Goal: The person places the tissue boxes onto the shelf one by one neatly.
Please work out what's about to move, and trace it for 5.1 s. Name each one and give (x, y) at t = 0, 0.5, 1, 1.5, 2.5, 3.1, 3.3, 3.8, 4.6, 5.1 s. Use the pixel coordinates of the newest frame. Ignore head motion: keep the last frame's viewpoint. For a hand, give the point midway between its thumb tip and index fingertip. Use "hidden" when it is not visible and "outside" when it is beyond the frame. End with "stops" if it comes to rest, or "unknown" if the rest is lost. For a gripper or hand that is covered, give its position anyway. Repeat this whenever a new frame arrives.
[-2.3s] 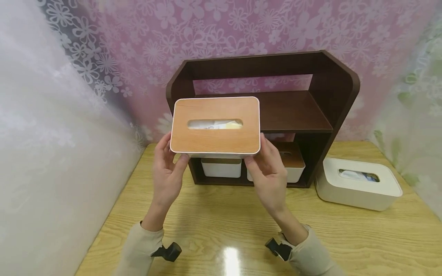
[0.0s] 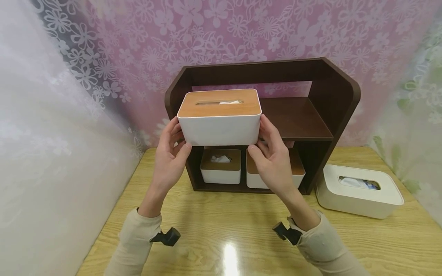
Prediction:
white tissue box with wooden lid: (220, 117) (220, 113) (221, 110) (222, 106) (222, 102) stops
left hand: (189, 130) (192, 123) (195, 120) (197, 116) (199, 111) (200, 117) (202, 121) (220, 152) (278, 190) (316, 195)
right hand: (259, 130) (258, 124) (258, 119) (259, 112) (258, 106) (263, 113) (269, 118) (305, 146) (385, 156) (407, 169)

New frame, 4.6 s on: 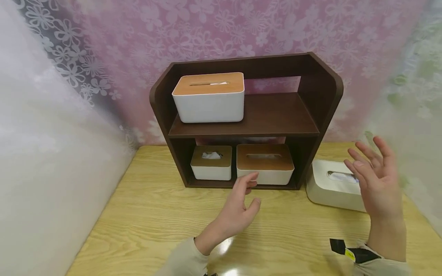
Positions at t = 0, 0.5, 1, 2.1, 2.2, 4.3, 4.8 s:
all-cream tissue box: (342, 186) (342, 186) (342, 186) (350, 184) (349, 184) (386, 172) (373, 168)
left hand: (264, 186) (303, 191) (325, 189) (322, 188) (323, 188) (337, 188) (323, 189)
right hand: (369, 151) (392, 164) unknown

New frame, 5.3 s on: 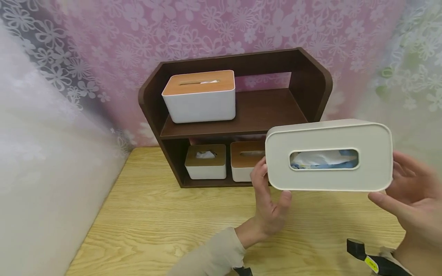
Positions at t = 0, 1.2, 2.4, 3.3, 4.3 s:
all-cream tissue box: (328, 156) (284, 135) (282, 118) (277, 112) (277, 109)
left hand: (283, 177) (244, 149) (245, 136) (242, 127) (244, 124)

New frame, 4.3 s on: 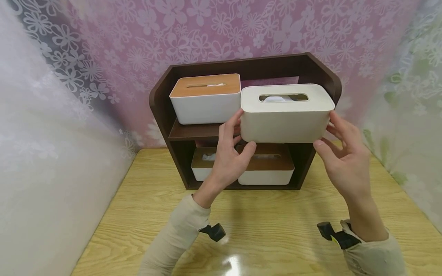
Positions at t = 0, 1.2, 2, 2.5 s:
all-cream tissue box: (286, 113) (282, 106) (279, 100) (278, 98)
left hand: (253, 127) (250, 118) (250, 113) (255, 115)
right hand: (326, 128) (315, 122) (303, 121) (304, 116)

